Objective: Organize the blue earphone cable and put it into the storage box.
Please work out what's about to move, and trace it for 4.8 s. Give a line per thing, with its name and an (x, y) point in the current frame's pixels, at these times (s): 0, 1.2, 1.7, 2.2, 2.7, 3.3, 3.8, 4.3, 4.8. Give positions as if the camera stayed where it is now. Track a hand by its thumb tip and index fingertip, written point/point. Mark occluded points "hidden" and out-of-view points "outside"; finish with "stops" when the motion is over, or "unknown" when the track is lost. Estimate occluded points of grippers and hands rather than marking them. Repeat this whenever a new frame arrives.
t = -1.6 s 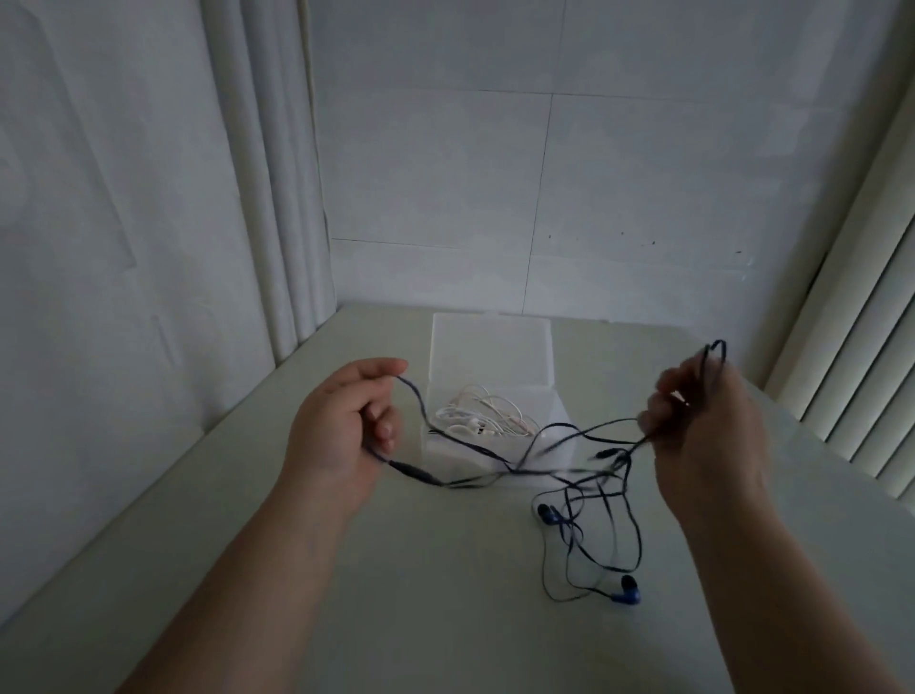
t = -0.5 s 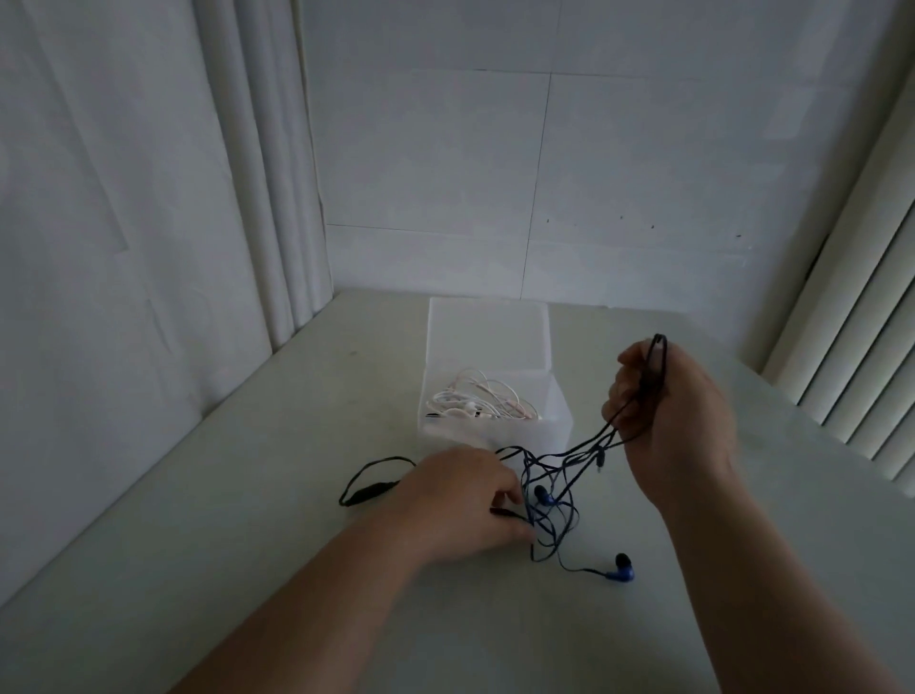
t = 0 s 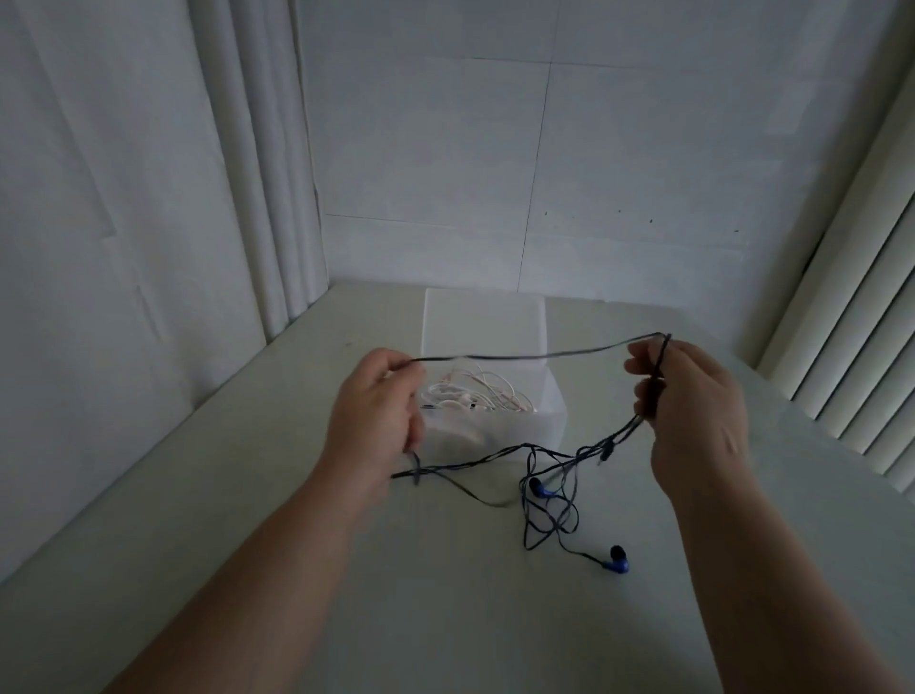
blue earphone cable: (543, 455) (522, 453) (521, 469) (525, 476) (512, 483) (511, 489) (505, 492) (484, 497) (476, 498)
left hand: (417, 373)/(416, 384) (404, 345)/(417, 380) (395, 404)/(405, 392) (507, 428)/(522, 412) (483, 397)/(487, 411) (508, 420)/(512, 427) (504, 412)/(508, 428) (493, 408)/(502, 415) (488, 395)/(488, 397)
right hand: (650, 348)/(626, 348) (573, 403)/(559, 404) (579, 458)/(543, 411) (552, 473)/(540, 424) (553, 469)/(538, 430) (540, 442)/(554, 414) (540, 425)/(544, 406) (512, 428)/(524, 407) (466, 449)/(502, 437)

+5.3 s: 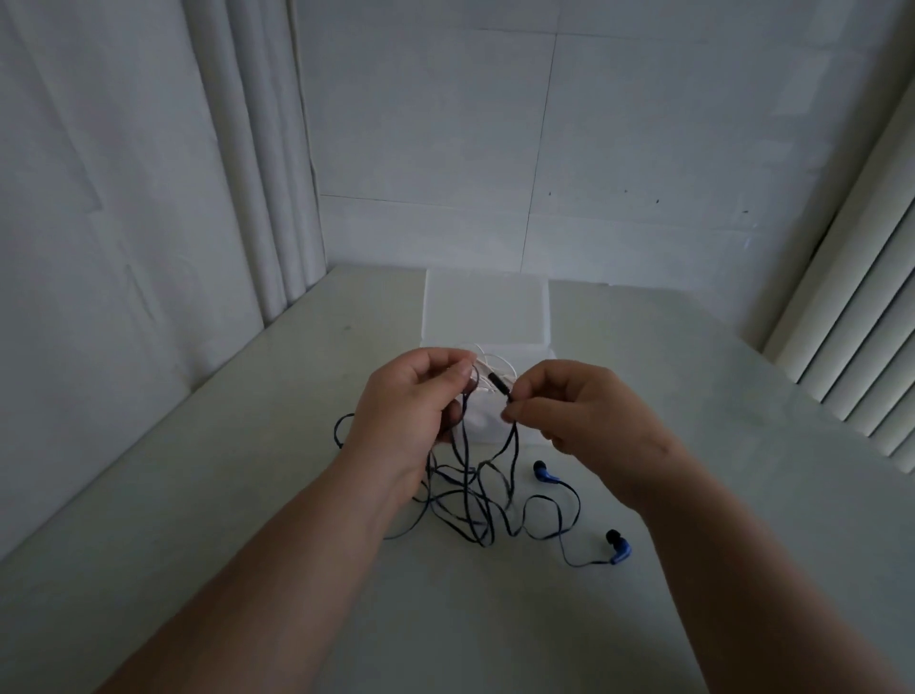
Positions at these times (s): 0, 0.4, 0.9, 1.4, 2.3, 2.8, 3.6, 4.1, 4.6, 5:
blue earphone cable: (472, 479) (482, 466) (492, 476) (482, 475) (466, 447) (485, 438) (483, 450) (479, 456) (483, 454) (470, 454)
left hand: (469, 366)/(480, 359) (453, 359)/(467, 356) (456, 382)/(474, 397) (508, 397)/(507, 411) (490, 377)/(477, 379) (479, 365)/(471, 373) (495, 387)/(484, 385) (491, 412)/(489, 414) (459, 385)/(461, 379) (474, 402)/(471, 407)
right hand: (504, 412)/(512, 412) (575, 362)/(577, 360) (620, 325)/(630, 323) (622, 319)/(642, 312) (554, 377)/(536, 386) (538, 401)/(527, 398) (495, 453)/(503, 442) (528, 425)/(522, 416) (550, 396)/(537, 406) (556, 368)/(542, 371)

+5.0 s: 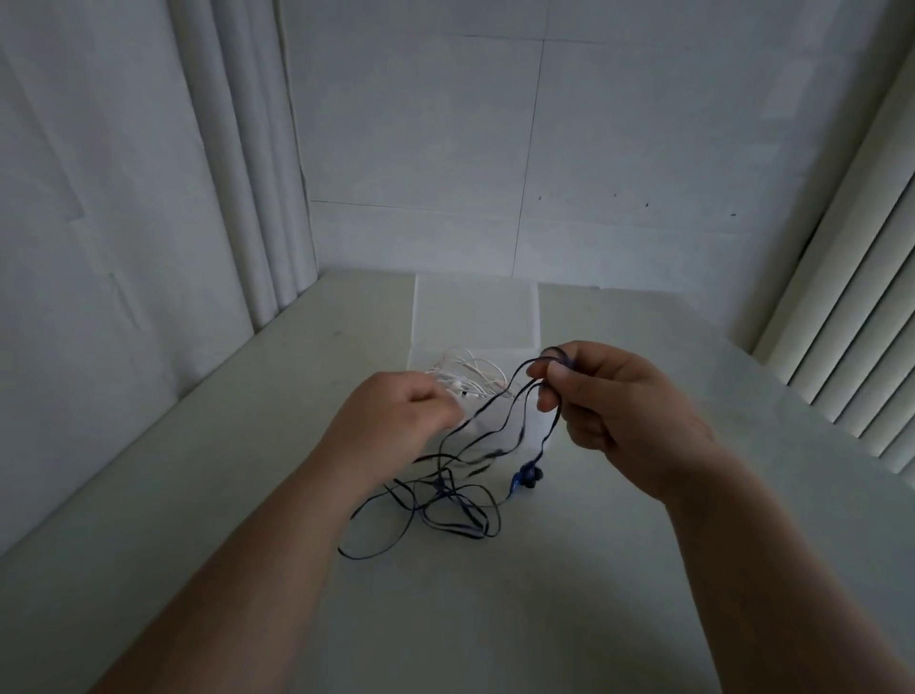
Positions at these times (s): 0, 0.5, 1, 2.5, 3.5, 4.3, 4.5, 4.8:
blue earphone cable: (457, 461) (451, 466) (440, 437) (419, 461) (455, 493) (470, 527) (488, 499) (403, 473)
left hand: (460, 408)/(459, 413) (480, 384)/(476, 393) (441, 395)/(453, 367) (416, 351)/(420, 340) (373, 396)/(404, 393) (575, 457)/(516, 333) (536, 423)/(546, 415) (421, 351)/(420, 376)
right hand: (543, 373)/(528, 376) (566, 355)/(550, 360) (634, 326)/(619, 323) (570, 379)/(576, 409) (750, 324)/(733, 340) (558, 349)/(566, 385) (573, 352)/(579, 380) (679, 336)/(676, 368)

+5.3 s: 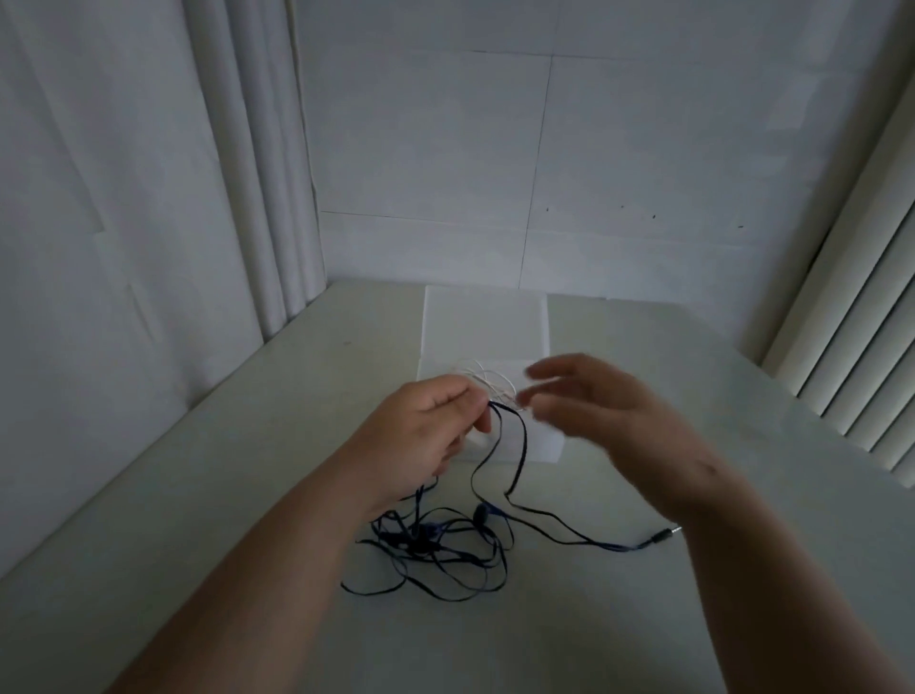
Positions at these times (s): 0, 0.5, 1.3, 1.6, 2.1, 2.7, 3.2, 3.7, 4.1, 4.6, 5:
blue earphone cable: (457, 522) (447, 495) (471, 509) (469, 510) (457, 504) (423, 505) (536, 418) (520, 417) (554, 473) (553, 477) (515, 478)
left hand: (480, 389)/(485, 434) (471, 432)/(457, 441) (470, 394)/(462, 436) (446, 389)/(422, 418) (407, 328)/(419, 345) (385, 312)/(405, 307) (315, 310)/(314, 273) (248, 328)/(273, 343) (369, 382)/(353, 322) (519, 408)/(526, 434) (532, 435)/(502, 432)
right hand: (524, 408)/(521, 375) (642, 373)/(671, 385) (495, 421)/(482, 434) (626, 364)/(647, 371) (556, 415)/(555, 431) (431, 511)/(418, 472) (551, 429)/(550, 429) (594, 366)/(590, 385) (553, 375)/(556, 391) (548, 378)/(555, 409) (545, 395)/(546, 416)

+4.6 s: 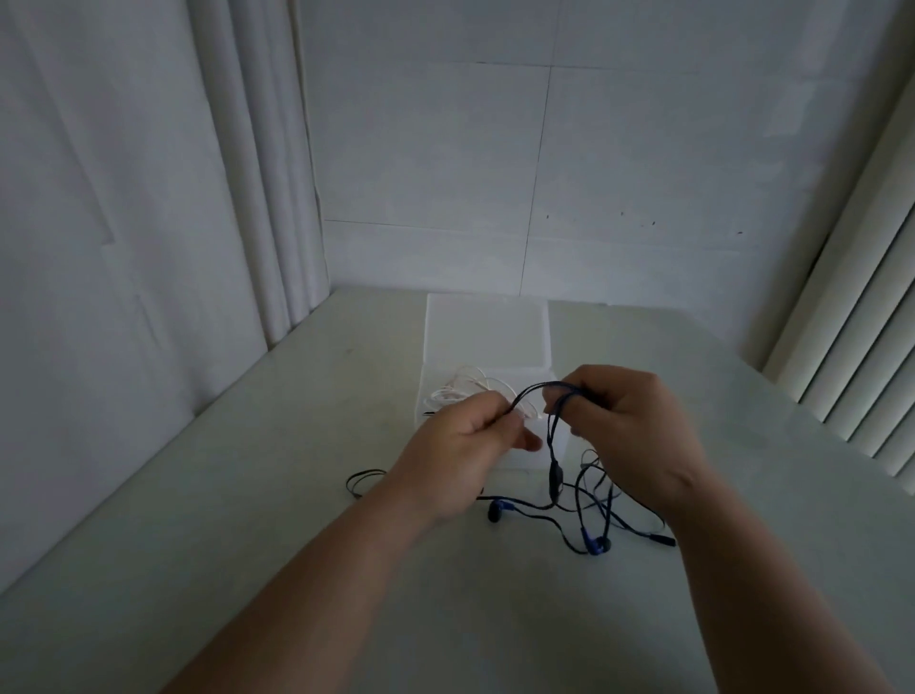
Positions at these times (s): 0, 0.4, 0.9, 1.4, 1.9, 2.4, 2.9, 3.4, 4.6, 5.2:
blue earphone cable: (555, 484) (517, 485) (484, 370) (485, 405) (503, 413) (529, 461) (519, 456) (538, 454) (531, 460) (515, 453)
left hand: (521, 416)/(528, 441) (534, 442)/(504, 439) (323, 334)/(313, 353) (351, 375)/(346, 380) (346, 382)/(360, 389) (503, 448)/(496, 362) (550, 486)/(527, 372) (534, 456)/(527, 448) (493, 428)/(492, 435) (472, 407)/(472, 400)
right hand: (550, 386)/(557, 416) (546, 402)/(548, 423) (583, 395)/(584, 408) (608, 372)/(588, 390) (669, 368)/(647, 376) (605, 368)/(591, 378) (607, 354)/(599, 363) (605, 355)/(600, 367) (603, 377)/(589, 388) (589, 392)/(576, 406)

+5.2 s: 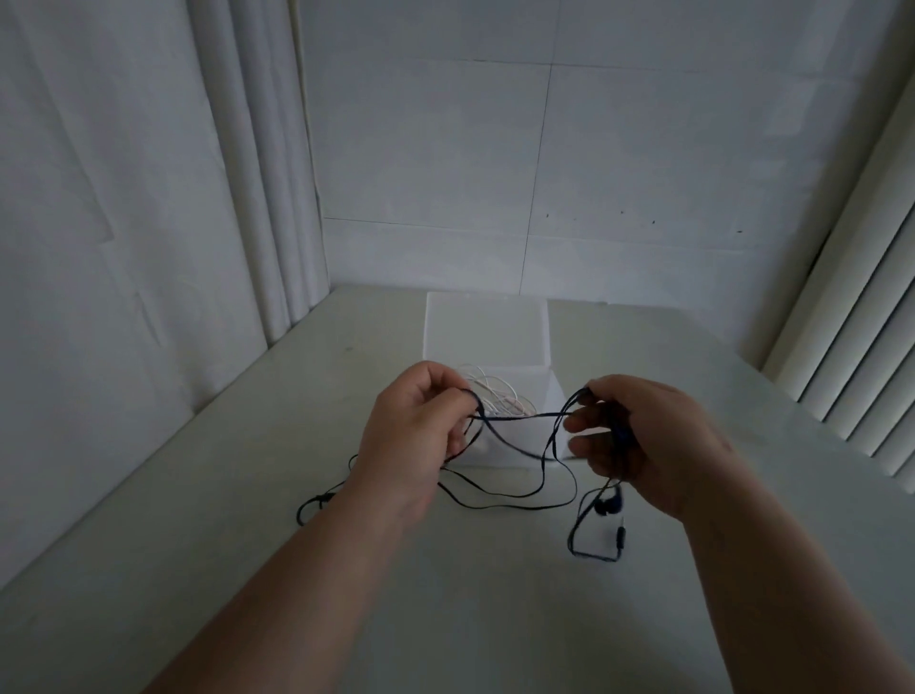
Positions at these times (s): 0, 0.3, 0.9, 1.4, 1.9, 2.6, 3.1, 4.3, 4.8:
blue earphone cable: (515, 451) (507, 499) (505, 505) (512, 494) (513, 503) (532, 519) (527, 514) (507, 494) (507, 495)
left hand: (472, 405)/(471, 398) (474, 400)/(469, 395) (485, 387)/(468, 424) (489, 393)/(471, 425) (486, 404)/(471, 430) (476, 512)/(514, 526) (469, 537)/(499, 539) (464, 383)/(454, 412) (466, 380)/(482, 399)
right hand: (589, 390)/(575, 404) (586, 392)/(573, 411) (498, 448)/(493, 433) (514, 421)/(525, 436) (537, 398)/(541, 415) (526, 405)/(532, 420) (515, 424)/(522, 436) (522, 439)/(528, 453) (532, 395)/(521, 457)

